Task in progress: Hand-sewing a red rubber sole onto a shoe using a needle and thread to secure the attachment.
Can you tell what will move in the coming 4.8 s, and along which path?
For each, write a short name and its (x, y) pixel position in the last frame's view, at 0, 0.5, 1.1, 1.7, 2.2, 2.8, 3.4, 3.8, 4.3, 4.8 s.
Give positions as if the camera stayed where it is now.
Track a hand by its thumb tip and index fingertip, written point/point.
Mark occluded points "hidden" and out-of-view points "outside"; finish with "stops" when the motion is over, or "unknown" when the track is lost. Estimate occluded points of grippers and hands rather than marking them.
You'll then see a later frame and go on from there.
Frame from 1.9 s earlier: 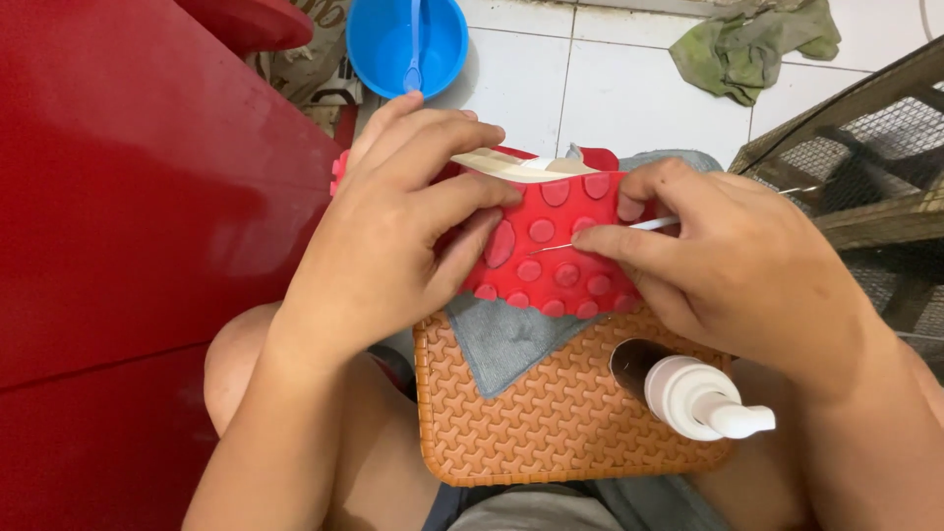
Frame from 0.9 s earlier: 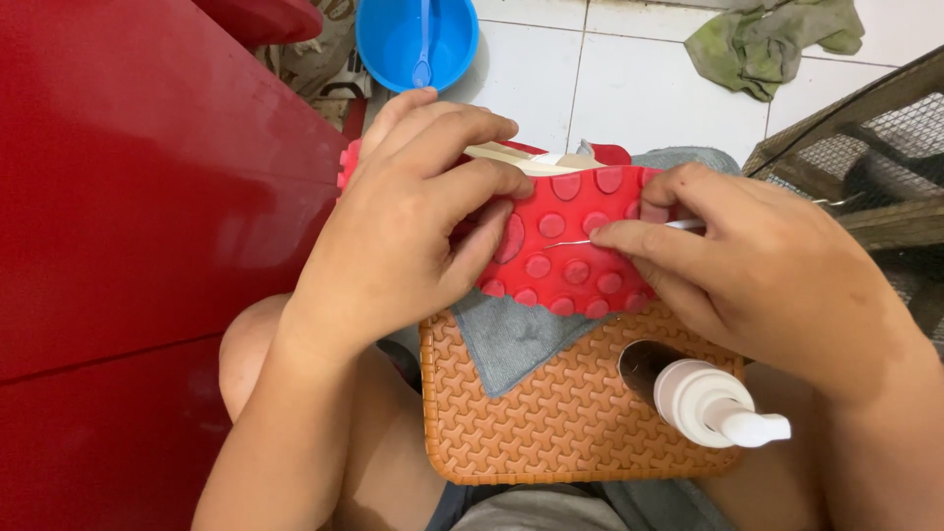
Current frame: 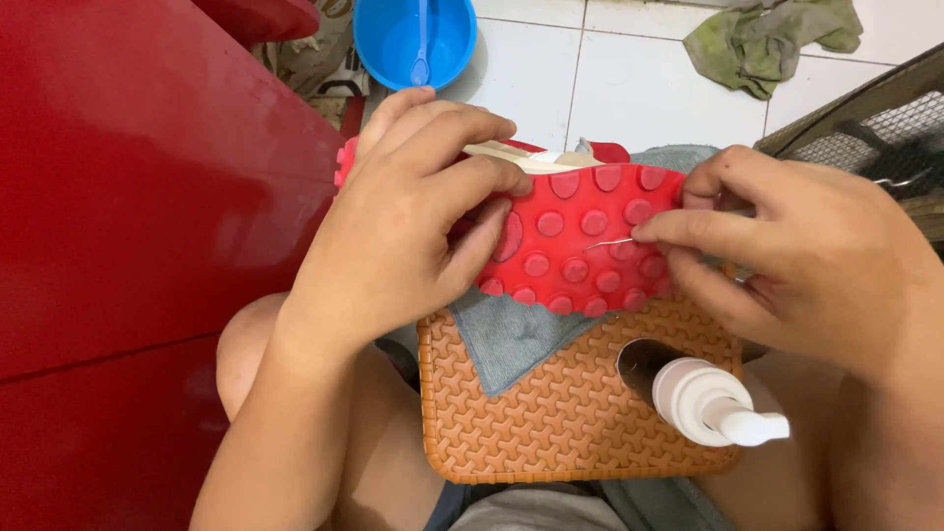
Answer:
thin metal hooked pick: (723, 218) (724, 220) (721, 218) (714, 221) (720, 222) (692, 225) stops
right hand: (676, 239)/(650, 226) (673, 244)/(647, 234) (667, 243)/(639, 231) (662, 250)/(634, 235) (672, 246)/(641, 231) (644, 245)/(614, 232) (639, 242)/(611, 232) stops

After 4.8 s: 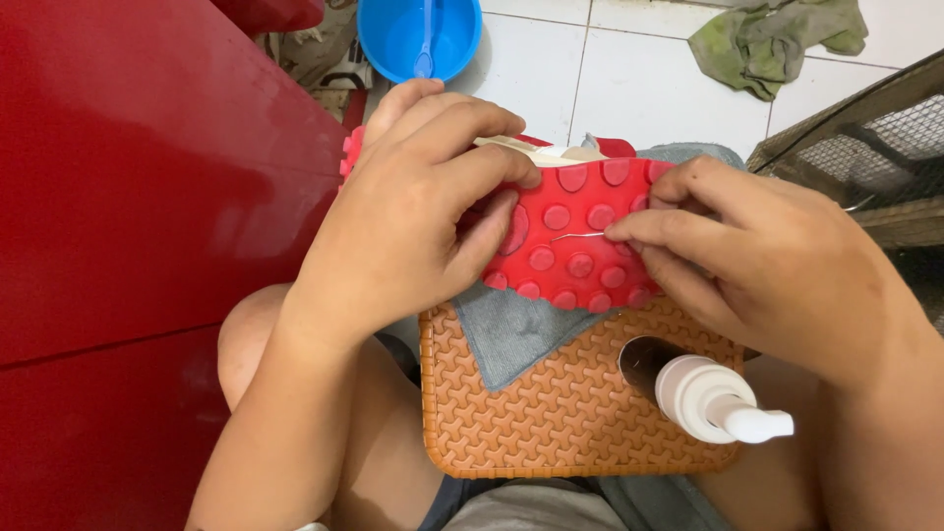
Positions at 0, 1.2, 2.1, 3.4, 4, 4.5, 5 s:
thin metal hooked pick: (699, 220) (725, 202) (682, 184) (674, 210) (639, 221) stops
left hand: (512, 184)/(527, 180) (547, 216)/(525, 185) (499, 193)/(520, 188) stops
right hand: (643, 242)/(618, 228) (669, 217)/(639, 212) (657, 188)/(604, 198) (643, 227)/(604, 227) (627, 231)/(584, 235) stops

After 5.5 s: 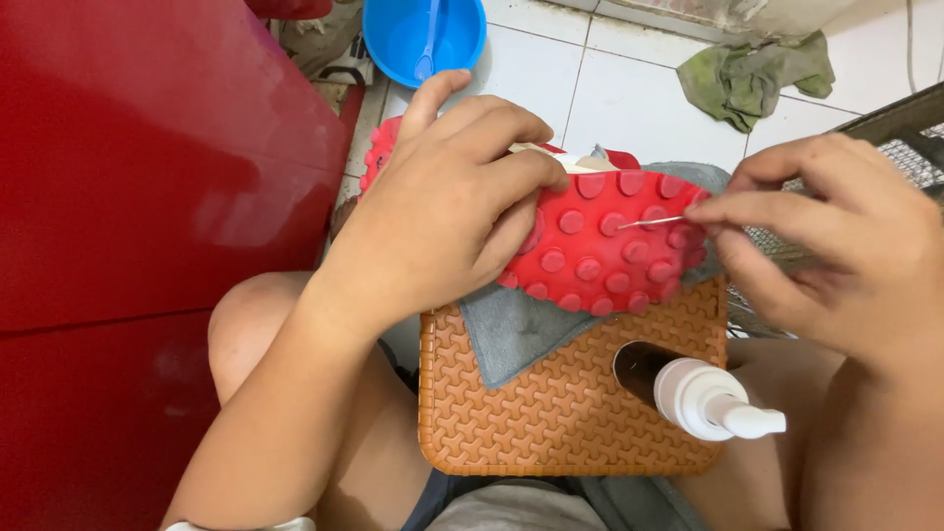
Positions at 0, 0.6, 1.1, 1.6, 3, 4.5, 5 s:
red-soled beige sneaker: (540, 224) (529, 215) (531, 206) (540, 213) (554, 244) (606, 265) (606, 265)
thin metal hooked pick: (767, 204) (693, 221) (693, 217) (709, 219) (709, 318) (640, 329) (640, 329)
left hand: (530, 184)/(553, 189) (599, 269)/(572, 296) unknown
right hand: (724, 208)/(695, 207) (672, 235)/(668, 209) (674, 226)/(668, 202) (684, 240)/(684, 206) (734, 329)/(712, 329) unknown

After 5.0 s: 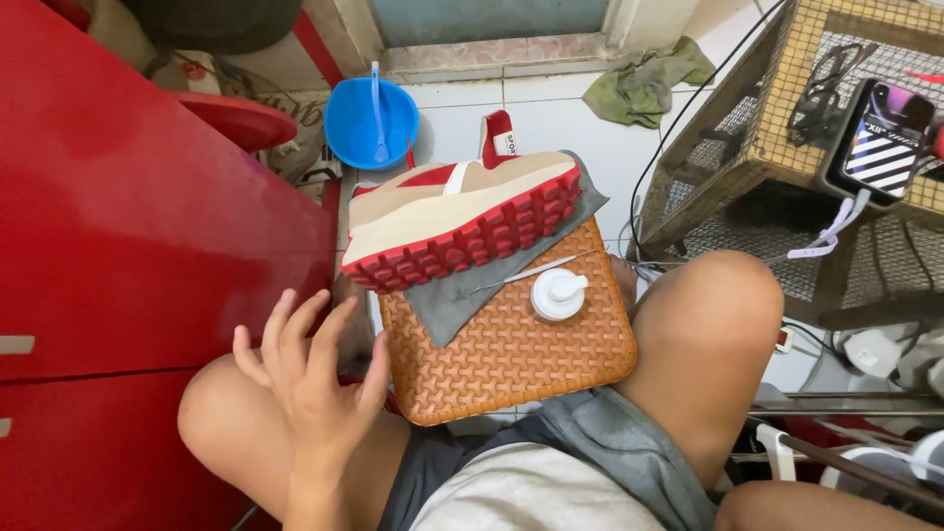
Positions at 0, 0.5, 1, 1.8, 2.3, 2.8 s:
left hand: (376, 330)/(351, 306) (404, 352)/(405, 350) (433, 366)/(435, 362) (441, 327)/(421, 345) (415, 341)/(410, 337) (355, 331)/(379, 321)

